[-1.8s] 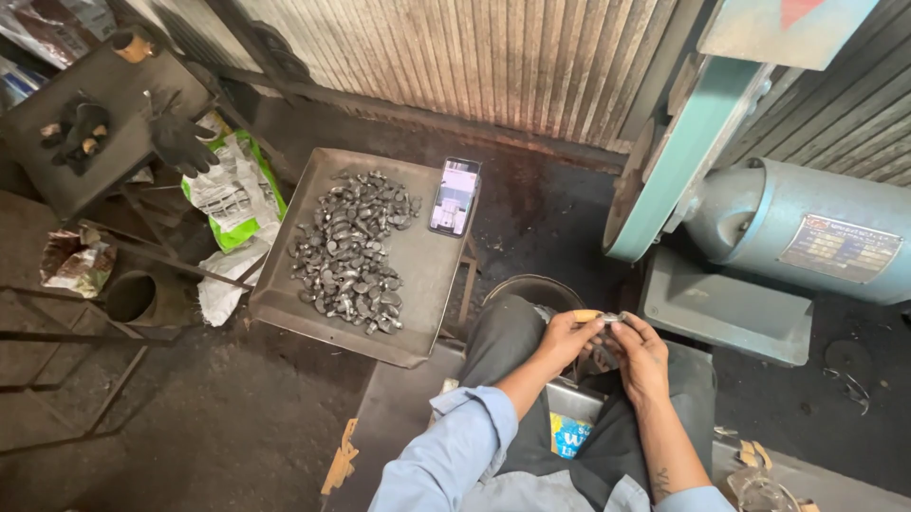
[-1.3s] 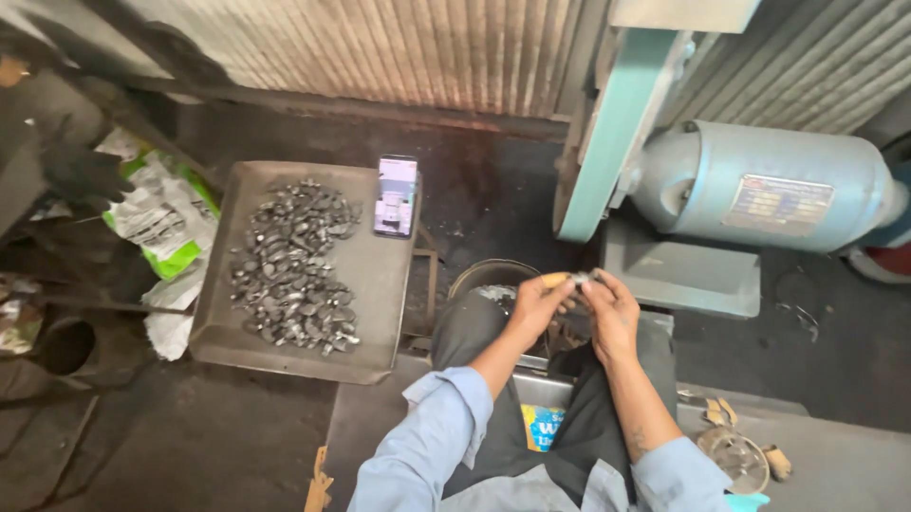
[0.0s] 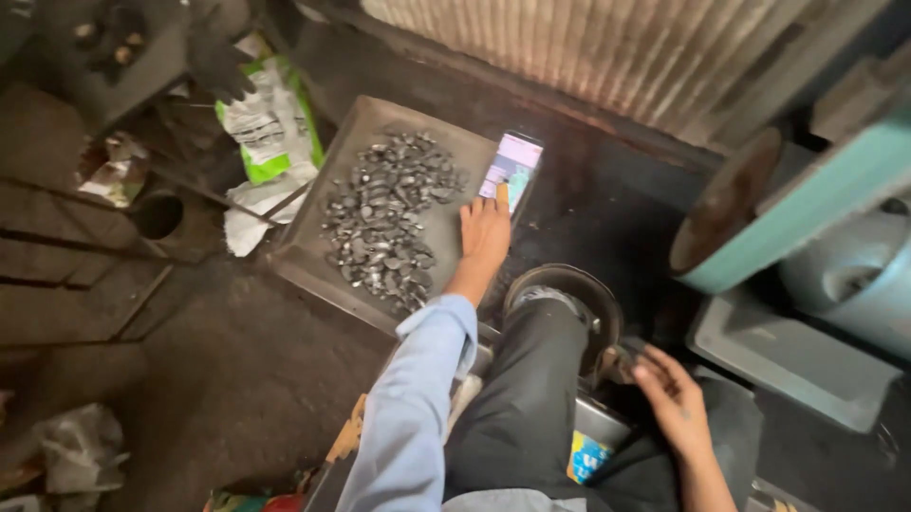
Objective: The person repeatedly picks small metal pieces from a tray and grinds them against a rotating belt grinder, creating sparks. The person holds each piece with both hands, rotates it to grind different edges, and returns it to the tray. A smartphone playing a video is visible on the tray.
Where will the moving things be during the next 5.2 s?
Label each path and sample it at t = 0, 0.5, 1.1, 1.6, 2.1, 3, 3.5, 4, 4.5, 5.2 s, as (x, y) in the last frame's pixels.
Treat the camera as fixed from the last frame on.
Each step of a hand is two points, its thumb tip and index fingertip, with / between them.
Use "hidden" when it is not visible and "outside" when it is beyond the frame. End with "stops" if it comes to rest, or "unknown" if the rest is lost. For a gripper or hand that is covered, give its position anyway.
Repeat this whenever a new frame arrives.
small metal piece: hidden hidden (647, 362) (662, 341) (693, 300) hidden hidden hidden hidden hidden
small metal piece: hidden hidden hidden hidden hidden hidden hidden (647, 346) (659, 346) (695, 304)
left hand: (510, 216)/(507, 189) (447, 193)/(449, 185) (646, 372)/(655, 335) (650, 349)/(654, 334) (685, 300)/(690, 301) (454, 203)/(455, 195) (456, 244)/(459, 240) (637, 364)/(642, 344) (659, 358)/(655, 344) (689, 305)/(695, 303)
right hand: (639, 370)/(645, 346) (589, 402)/(595, 368) (665, 365)/(662, 346) (672, 353)/(677, 334) (700, 306)/(704, 293) (624, 381)/(627, 363) (589, 397)/(597, 368) (648, 357)/(652, 335) (676, 354)/(671, 336) (699, 312)/(713, 296)

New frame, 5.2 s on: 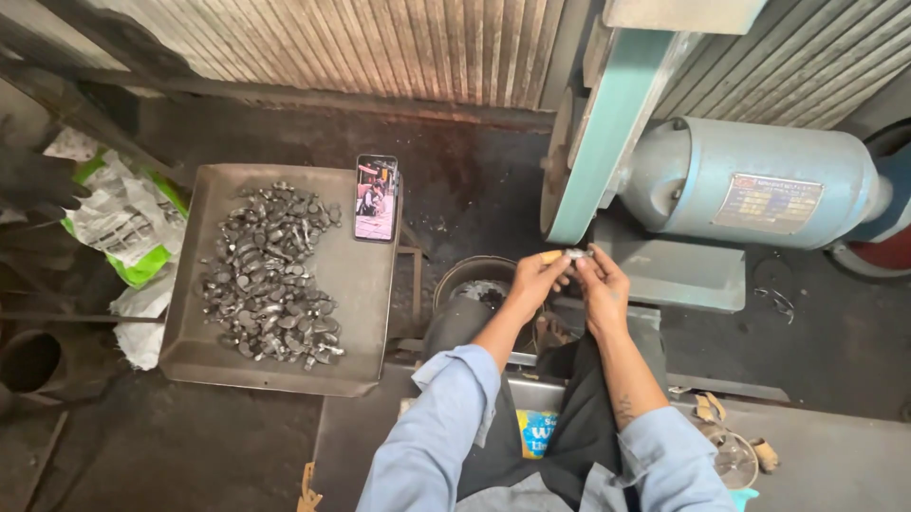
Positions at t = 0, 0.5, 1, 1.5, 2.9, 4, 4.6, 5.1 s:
left hand: (569, 256)/(575, 253) (579, 245)/(588, 247) (335, 222)/(327, 220) (423, 276)/(419, 268) (571, 251)/(578, 249) (316, 226)/(310, 210) (541, 323)/(538, 305) (555, 310)/(557, 305)
right hand: (579, 259)/(587, 241) (587, 254)/(591, 238) (544, 334)/(541, 318) (520, 344)/(518, 313) (582, 253)/(588, 236) (524, 374)/(522, 345) (541, 344)/(540, 311) (579, 310)/(576, 292)

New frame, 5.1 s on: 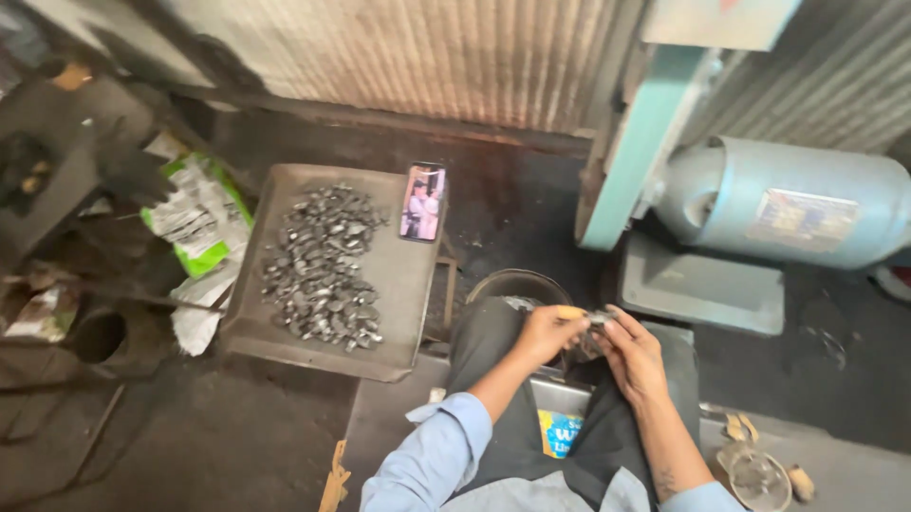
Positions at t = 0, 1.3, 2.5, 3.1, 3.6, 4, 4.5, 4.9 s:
small metal piece: (598, 317) (607, 278) hidden hidden hidden hidden hidden hidden
small metal piece: hidden hidden (537, 296) (598, 312) (610, 267) (617, 262) hidden hidden
left hand: (586, 323)/(588, 320) (584, 277)/(579, 263) (522, 289)/(521, 277) (585, 316)/(591, 307) (603, 267)/(609, 267) (612, 258)/(621, 258) (392, 256)/(392, 253) (388, 244)/(389, 238)
right hand: (610, 326)/(608, 309) (620, 290)/(628, 274) (562, 336)/(566, 310) (609, 320)/(605, 304) (616, 270)/(621, 256) (625, 268)/(624, 254) (571, 358)/(573, 332) (554, 381)/(555, 352)

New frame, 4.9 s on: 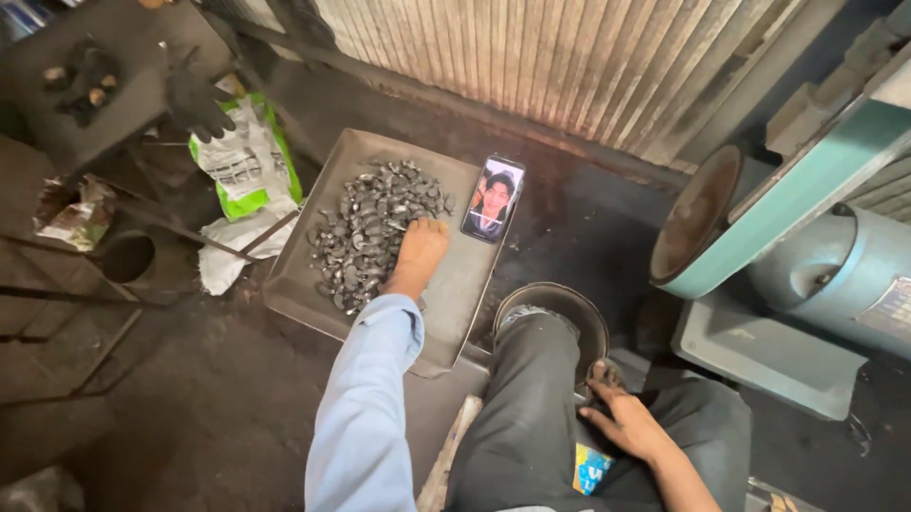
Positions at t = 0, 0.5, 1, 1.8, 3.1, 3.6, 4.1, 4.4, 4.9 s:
small metal piece: hidden hidden hidden hidden hidden (522, 264) (644, 367) (676, 357) (683, 354)
left hand: (440, 233)/(441, 227) (486, 286)/(491, 264) (641, 389)/(668, 374) (661, 314)/(666, 311) (429, 214)/(430, 206) (517, 254)/(510, 230) (629, 364)/(632, 357) (629, 357)/(624, 352) (627, 368)/(629, 372)
right hand: (584, 411)/(589, 380) (587, 386)/(589, 362) (657, 373)/(643, 364) (678, 319)/(687, 308) (579, 425)/(584, 394) (594, 391)/(597, 370) (651, 374)/(654, 356) (693, 368)/(683, 353) (699, 365)/(691, 354)

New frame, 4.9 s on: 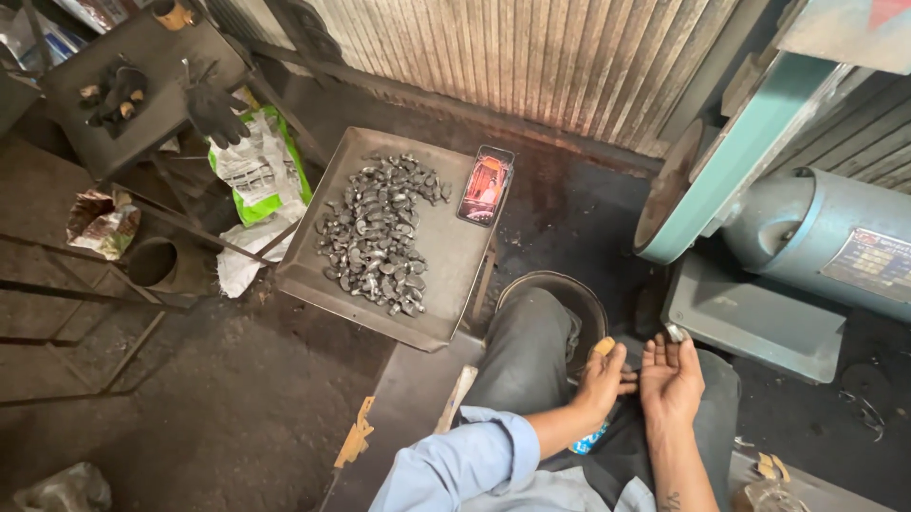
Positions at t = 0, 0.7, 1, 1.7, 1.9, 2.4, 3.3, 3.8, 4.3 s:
small metal piece: (675, 333) (647, 334) (646, 333) (645, 331) (644, 331) (650, 320) (669, 284) hidden hidden
left hand: (621, 348)/(624, 354) (637, 332)/(638, 322) (632, 331)/(635, 325) (635, 331)/(636, 331) (636, 331)/(637, 331) (640, 324)/(643, 322) (664, 281)/(672, 282) (460, 259)/(463, 257) (500, 267)/(498, 238)
right hand: (690, 342)/(682, 333) (660, 340)/(658, 326) (652, 342)/(655, 325) (651, 340)/(655, 325) (650, 340)/(655, 325) (657, 330)/(659, 316) (673, 290)/(675, 278) (634, 345)/(638, 327) (586, 370)/(590, 346)

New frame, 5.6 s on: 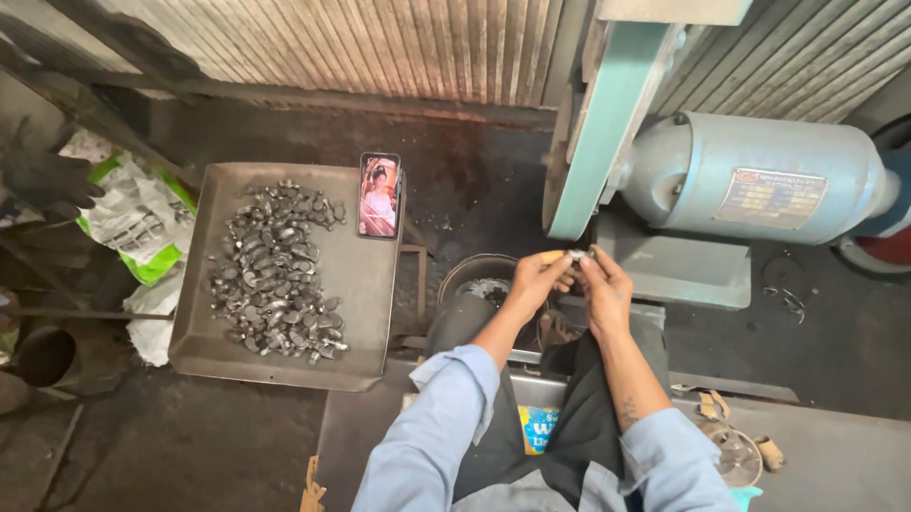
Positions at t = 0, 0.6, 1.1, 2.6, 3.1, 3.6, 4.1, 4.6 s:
left hand: (570, 257)/(576, 253) (579, 247)/(585, 245) (351, 284)/(350, 276) (574, 249)/(582, 248) (543, 260)/(536, 244) (390, 299)/(391, 273) (569, 290)/(555, 259) (566, 283)/(567, 275)
right hand: (585, 258)/(589, 242) (594, 255)/(600, 238) (533, 339)/(533, 314) (587, 254)/(593, 238) (588, 276)/(603, 255) (522, 351)/(521, 322) (581, 296)/(581, 279) (577, 284)/(582, 267)

